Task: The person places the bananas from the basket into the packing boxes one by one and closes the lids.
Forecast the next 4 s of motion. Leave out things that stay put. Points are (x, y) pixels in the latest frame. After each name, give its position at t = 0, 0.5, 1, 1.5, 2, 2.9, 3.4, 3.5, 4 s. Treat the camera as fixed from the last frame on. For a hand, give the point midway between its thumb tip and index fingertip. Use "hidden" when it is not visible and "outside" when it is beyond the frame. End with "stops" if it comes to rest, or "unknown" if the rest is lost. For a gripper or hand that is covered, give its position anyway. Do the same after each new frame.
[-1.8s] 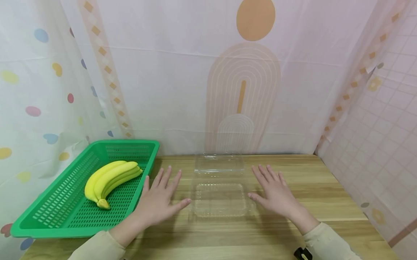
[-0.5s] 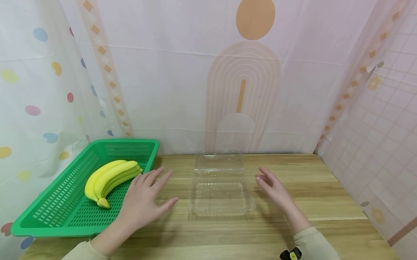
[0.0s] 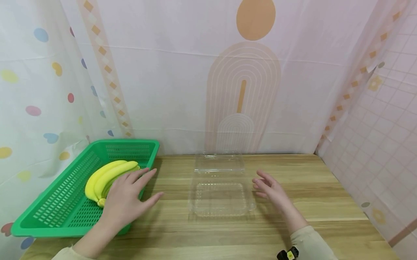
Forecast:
left hand: (151, 181) (136, 177) (118, 169) (107, 159) (106, 148) (111, 146) (114, 151) (115, 152) (121, 157)
right hand: (247, 176) (244, 179) (241, 183) stops

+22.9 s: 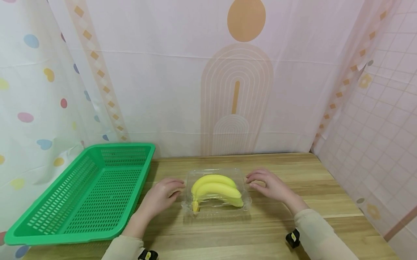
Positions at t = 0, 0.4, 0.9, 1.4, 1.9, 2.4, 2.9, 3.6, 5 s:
left hand: (173, 189) (173, 185) (172, 184) (169, 185) (172, 192) (176, 196) (177, 200) stops
right hand: (238, 184) (240, 181) (242, 178) (243, 181) (241, 187) (238, 192) (237, 196) stops

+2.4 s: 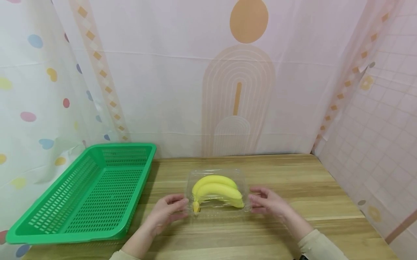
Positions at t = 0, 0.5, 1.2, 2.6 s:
right hand: (239, 192) (237, 197) stops

